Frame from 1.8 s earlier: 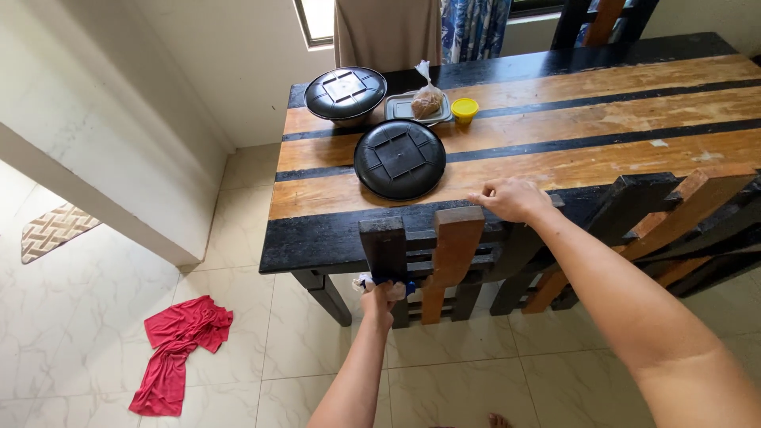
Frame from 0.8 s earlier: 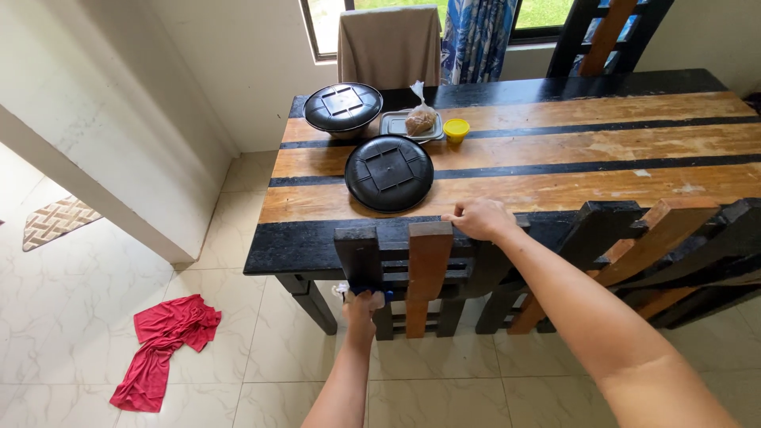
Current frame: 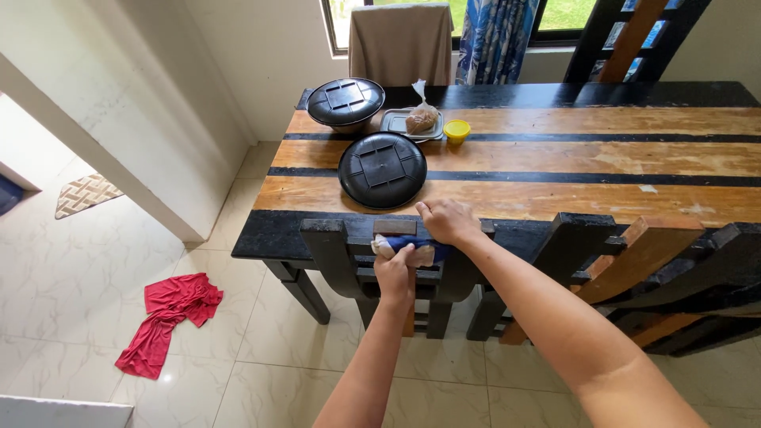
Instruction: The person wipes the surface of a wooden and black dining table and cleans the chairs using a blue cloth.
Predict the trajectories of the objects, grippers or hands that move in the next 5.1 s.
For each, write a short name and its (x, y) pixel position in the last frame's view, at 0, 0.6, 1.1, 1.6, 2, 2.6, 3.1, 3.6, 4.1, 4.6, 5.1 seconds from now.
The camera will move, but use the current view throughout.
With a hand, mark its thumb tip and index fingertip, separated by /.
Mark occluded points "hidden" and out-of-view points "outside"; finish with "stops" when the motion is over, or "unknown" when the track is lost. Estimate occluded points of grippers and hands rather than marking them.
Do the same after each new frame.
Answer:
blue and white cloth: (407, 250) (324, 267) (300, 241) (259, 228) (267, 229) (288, 246) (289, 214) (309, 189) (314, 186) (312, 206) (318, 242)
left hand: (409, 245)/(403, 239) (332, 263)/(329, 258) (303, 239)/(300, 236) (259, 245)/(256, 241) (261, 240)/(261, 236) (281, 261)/(289, 246) (284, 236)/(295, 218) (300, 209)/(313, 191) (303, 203)/(317, 189) (302, 230)/(316, 211) (308, 264)/(326, 251)
right hand: (419, 205)/(422, 211) (408, 194)/(419, 213) (306, 203)/(322, 213) (302, 223)/(330, 225) (275, 248)/(290, 240) (298, 257)/(302, 258) (282, 236)/(297, 228) (310, 210)/(315, 197) (311, 212)/(321, 194) (308, 238)/(318, 219) (312, 258)/(321, 252)

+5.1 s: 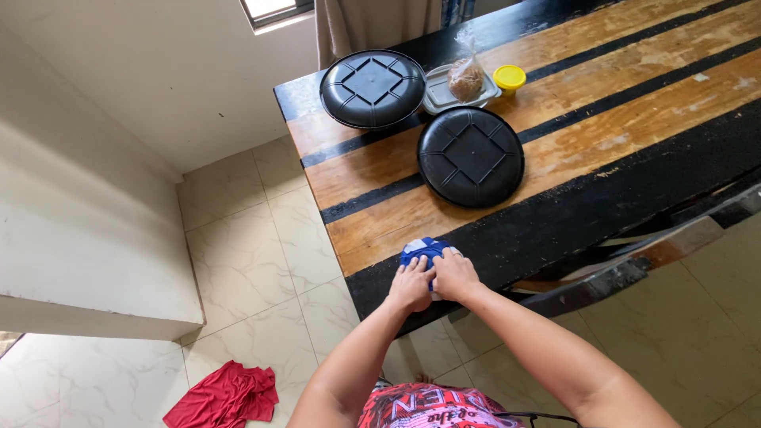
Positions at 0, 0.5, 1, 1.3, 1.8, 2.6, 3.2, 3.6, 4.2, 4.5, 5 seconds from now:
blue and white cloth: (426, 259) (445, 261) (377, 224) (348, 204) (342, 196) (337, 176) (326, 139) (325, 139) (332, 160) (345, 177) (360, 205)
left hand: (432, 289)/(438, 264) (415, 280)/(430, 255) (321, 240)/(333, 217) (300, 220)/(312, 195) (319, 192)/(319, 190) (315, 171)/(318, 169) (299, 143)/(312, 127) (294, 143)/(311, 126) (316, 150)/(314, 146) (330, 169)/(326, 161) (344, 192)/(345, 182)
right hand: (436, 280)/(438, 268) (449, 280)/(445, 253) (368, 243)/(375, 217) (335, 225)/(336, 199) (329, 213)/(326, 189) (321, 192)/(322, 171) (309, 154)/(314, 137) (309, 156)/(315, 137) (316, 177)/(321, 158) (329, 196)/(331, 173) (341, 224)/(345, 203)

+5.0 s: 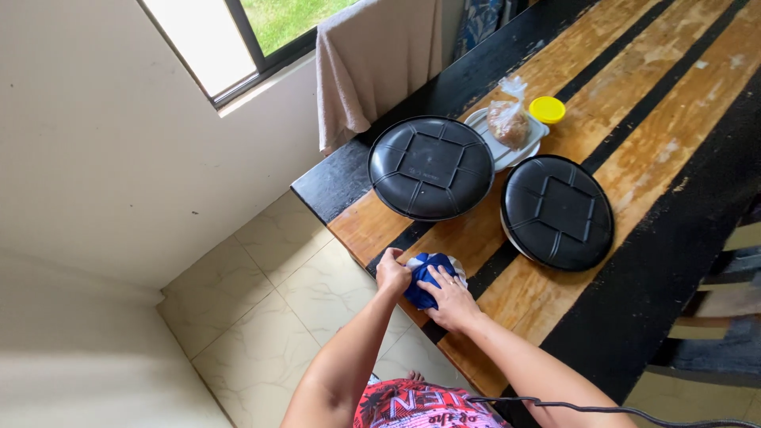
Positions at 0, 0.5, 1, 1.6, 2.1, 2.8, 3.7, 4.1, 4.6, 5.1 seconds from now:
blue and white cloth: (434, 278) (430, 273) (391, 236) (358, 201) (361, 209) (430, 257) (521, 347) (437, 273) (334, 209) (332, 206)
left hand: (405, 267)/(400, 254) (404, 264)/(398, 248) (363, 228)/(359, 214) (339, 209)/(343, 194) (358, 233)/(362, 206) (434, 288)/(435, 257) (503, 369)/(533, 359) (428, 306)/(450, 280) (334, 236)/(346, 209) (337, 233)/(347, 206)
right hand: (426, 311)/(419, 282) (420, 304)/(415, 276) (378, 268)/(373, 238) (348, 230)/(344, 204) (352, 243)/(352, 213) (427, 296)/(425, 270) (510, 311)/(511, 297) (461, 281)/(467, 258) (424, 293)/(437, 241) (428, 304)/(443, 255)

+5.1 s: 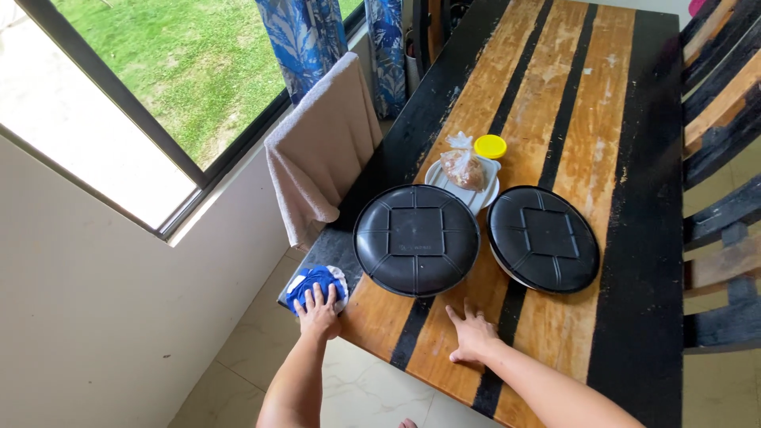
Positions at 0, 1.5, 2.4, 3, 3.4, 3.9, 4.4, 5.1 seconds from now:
blue and white cloth: (316, 291) (582, 388) (413, 325) (563, 317) (583, 344) (561, 374) (618, 403) (406, 339)
left hand: (331, 318)/(332, 285) outside/(594, 385) (437, 349)/(421, 313) (589, 356)/(586, 323) (597, 385)/(597, 342) (595, 401)/(571, 362) outside/(639, 416) (420, 347)/(411, 337)
right hand: (454, 362)/(449, 304) (596, 360)/(583, 318) (587, 391)/(573, 328) (623, 352)/(625, 352) (631, 352)/(629, 337) (629, 357)/(623, 339) (612, 351)/(600, 313) (618, 386)/(592, 314)

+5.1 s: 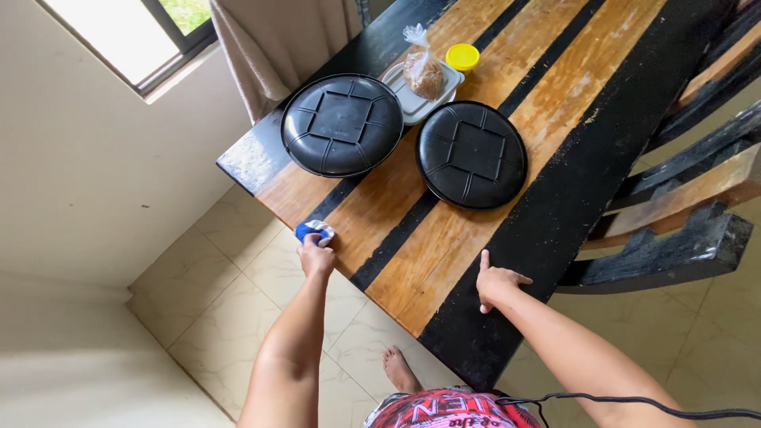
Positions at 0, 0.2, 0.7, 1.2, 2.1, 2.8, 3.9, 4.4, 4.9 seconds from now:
blue and white cloth: (314, 233) (321, 240) (369, 275) (431, 329) (498, 299) (493, 328) (544, 253) (504, 300) (537, 279)
left hand: (325, 243)/(320, 234) (335, 255)/(323, 244) (386, 290)/(372, 279) (445, 343)/(428, 334) (450, 329)/(438, 317) (449, 310)/(452, 297) (455, 299)/(454, 293) (465, 314)/(467, 298) (462, 334)/(469, 314)
right hand: (481, 312)/(489, 250) (487, 317)/(494, 253) (497, 322)/(494, 262) (518, 323)/(501, 291) (502, 318)/(499, 302) (490, 338)/(512, 314) (535, 240)/(557, 236) (499, 294)/(497, 291) (521, 299)/(514, 278)

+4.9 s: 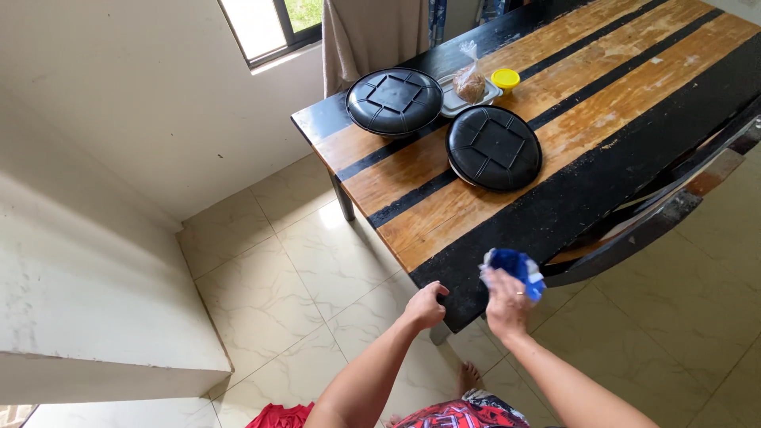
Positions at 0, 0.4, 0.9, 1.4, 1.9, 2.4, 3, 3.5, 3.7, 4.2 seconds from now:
blue and white cloth: (512, 273) (461, 272) (447, 245) (400, 214) (403, 213) (417, 237) (389, 203) (381, 201) (356, 184) (374, 188)
left hand: (437, 306)/(447, 293) (437, 290)/(443, 272) (450, 277)/(456, 250) (406, 243)/(406, 217) (406, 239)/(409, 216) (408, 268)/(424, 244) (395, 226)/(396, 209) (378, 223)/(388, 207) (363, 206)/(364, 190) (376, 211)/(386, 192)
right hand: (495, 287)/(492, 269) (460, 291)/(454, 276) (472, 255)/(466, 241) (469, 269)/(457, 227) (436, 248)/(442, 218) (431, 238)/(427, 229) (413, 212)/(411, 204) (405, 210)/(405, 204) (401, 213)/(400, 207) (388, 202)/(387, 187)

